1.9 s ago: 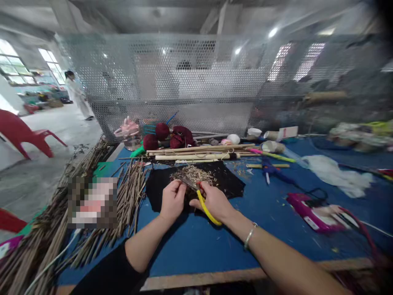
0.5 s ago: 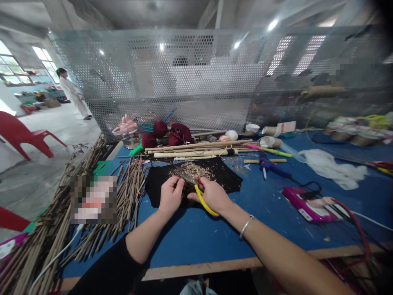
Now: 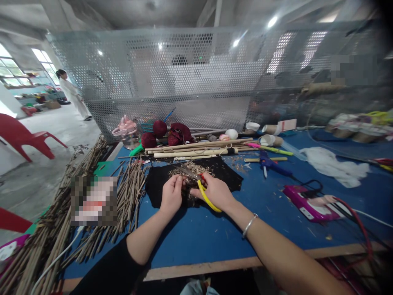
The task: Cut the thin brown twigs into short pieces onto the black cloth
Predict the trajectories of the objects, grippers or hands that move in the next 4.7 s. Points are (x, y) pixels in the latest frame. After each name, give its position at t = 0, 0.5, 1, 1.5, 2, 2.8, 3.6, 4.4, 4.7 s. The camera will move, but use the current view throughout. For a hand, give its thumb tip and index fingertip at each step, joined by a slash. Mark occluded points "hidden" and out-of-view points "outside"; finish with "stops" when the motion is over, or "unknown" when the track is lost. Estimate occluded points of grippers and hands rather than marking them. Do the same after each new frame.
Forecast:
yellow and red handled scissors: (201, 184) (198, 187) (197, 189) (198, 188) (202, 181) (203, 177) (203, 178) (213, 171) (203, 176)
long brown stick: hidden hidden hidden hidden hidden (123, 185) (123, 184) (135, 174) (168, 152)
small forked twig: hidden hidden hidden hidden hidden hidden hidden (147, 211) (168, 191)
left hand: (182, 177)/(186, 180) (182, 180)/(187, 181) (181, 180)/(186, 185) (181, 180)/(185, 186) (186, 180)/(183, 188) (134, 208)/(134, 204) (141, 209)/(141, 214) (147, 203)/(149, 203) (170, 200)/(174, 206)
right hand: (192, 192)/(201, 182) (189, 202)/(197, 184) (189, 200)/(198, 187) (190, 194)/(201, 190) (195, 190)/(206, 180) (197, 185)/(199, 177) (196, 187)/(199, 179) (203, 175)/(209, 175) (195, 187)/(194, 187)

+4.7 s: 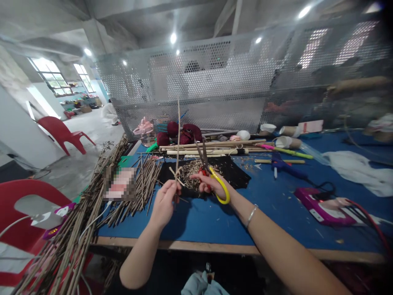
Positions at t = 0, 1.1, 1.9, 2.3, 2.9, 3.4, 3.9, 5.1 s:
yellow and red handled scissors: (208, 169) (218, 167) (248, 209) (217, 214) (218, 214) (224, 153) (225, 159) (212, 171)
long brown stick: (178, 146) (160, 161) (140, 173) hidden hidden hidden hidden hidden
small forked twig: (176, 178) (224, 212) hidden hidden hidden hidden hidden hidden
thin brown twig: (173, 194) (173, 194) (173, 194) (173, 194) (171, 180) (197, 178) (195, 190) (193, 176)
left hand: (177, 184)/(181, 190) (167, 186)/(168, 188) (143, 188)/(143, 182) (157, 188)/(164, 181) (161, 183)/(165, 181) (202, 178)/(201, 183) (199, 172)/(202, 175) (183, 165)/(189, 169)
right hand: (200, 177)/(200, 178) (206, 175)/(209, 177) (235, 215)/(244, 215) (205, 221)/(215, 220) (205, 222)/(214, 220) (209, 159)/(216, 159) (209, 164)/(215, 165) (196, 176)/(202, 175)

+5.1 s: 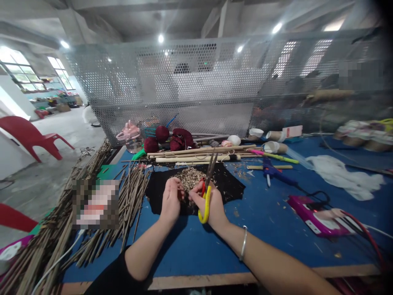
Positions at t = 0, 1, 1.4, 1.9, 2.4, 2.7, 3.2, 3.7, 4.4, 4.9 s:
yellow and red handled scissors: (207, 186) (208, 183) (202, 186) (204, 182) (210, 177) (210, 176) (197, 184) stops
thin brown twig: (186, 192) (192, 197) (185, 195) (189, 191) (193, 189) (195, 194) (186, 187) (185, 186) (185, 185) (183, 182)
left hand: (174, 180)/(181, 182) (187, 185)/(188, 182) (183, 182)/(185, 182) (191, 188)/(190, 179) (196, 195)/(194, 181) (196, 194)/(196, 195) (186, 185)/(188, 184) (186, 186)/(188, 184) (185, 185)/(186, 184) (183, 182)/(184, 181)
right hand: (189, 192)/(197, 190) (189, 192)/(197, 190) (186, 194)/(195, 191) (189, 191)/(198, 185) (194, 185)/(202, 182) (195, 184)/(203, 182) (189, 196)/(195, 183) (189, 198)/(194, 182) (190, 195)/(199, 188) (192, 189)/(200, 185)

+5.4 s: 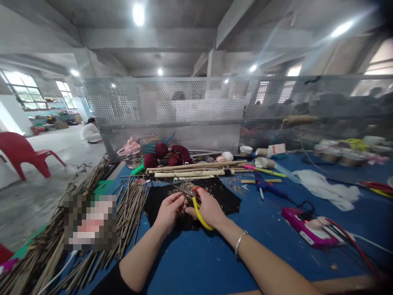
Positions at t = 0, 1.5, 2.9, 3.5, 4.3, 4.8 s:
left hand: (185, 197)/(186, 196) (183, 197)/(186, 196) (185, 198)/(184, 203) (180, 194)/(180, 197) (182, 196)/(182, 203) (184, 198)/(183, 205)

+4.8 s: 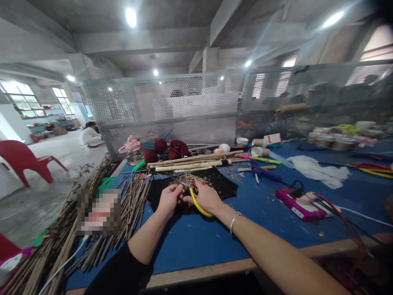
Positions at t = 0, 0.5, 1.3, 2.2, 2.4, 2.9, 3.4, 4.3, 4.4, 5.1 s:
yellow and red handled scissors: (192, 190) (192, 189) (202, 177) (192, 186) (192, 188) (192, 186) (192, 187) (198, 179) (199, 179) (201, 178)
thin brown twig: (183, 188) (182, 186) (193, 192) (183, 185) (183, 186) (181, 184) (181, 187) (187, 190) stops
left hand: (184, 184)/(184, 192) (183, 184)/(182, 191) (194, 193)/(195, 197) (184, 183)/(184, 188) (183, 183)/(184, 190) (181, 182)/(182, 185) (184, 184)/(183, 188) (190, 191)/(192, 191) (191, 192)/(192, 191) (189, 186)/(190, 190)
right hand: (185, 198)/(195, 190) (186, 195)/(195, 193) (194, 186)/(198, 184) (185, 199)/(192, 188) (185, 198)/(193, 189) (186, 196)/(196, 187) (185, 200)/(194, 189) (189, 187)/(194, 186) stops

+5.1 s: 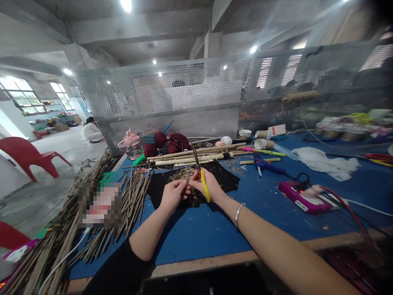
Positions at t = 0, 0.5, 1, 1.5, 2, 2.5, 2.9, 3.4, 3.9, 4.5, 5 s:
yellow and red handled scissors: (201, 172) (199, 174) (192, 179) (193, 180) (192, 180) (193, 180) (192, 182) (193, 181) (192, 183) (192, 182) (190, 184)
thin brown twig: (187, 184) (188, 183) (175, 174) (178, 175) (178, 176) (176, 175) (177, 175) (176, 175) (178, 177) (178, 176) (176, 181)
left hand: (188, 180)/(190, 184) (190, 181)/(191, 186) (174, 172)/(175, 176) (175, 175)/(178, 177) (175, 175)/(178, 178) (174, 174)/(177, 177) (175, 175)/(178, 178) (174, 174)/(176, 177) (175, 176)/(178, 178) stops
right hand: (190, 182)/(195, 178) (190, 182)/(194, 178) (187, 190)/(193, 180) (187, 189)/(195, 185) (187, 189)/(194, 183) (188, 187)/(196, 188) (187, 190)/(195, 188) (188, 191)/(196, 186) (187, 193)/(193, 187) (187, 189)/(196, 188) (185, 195)/(192, 184)

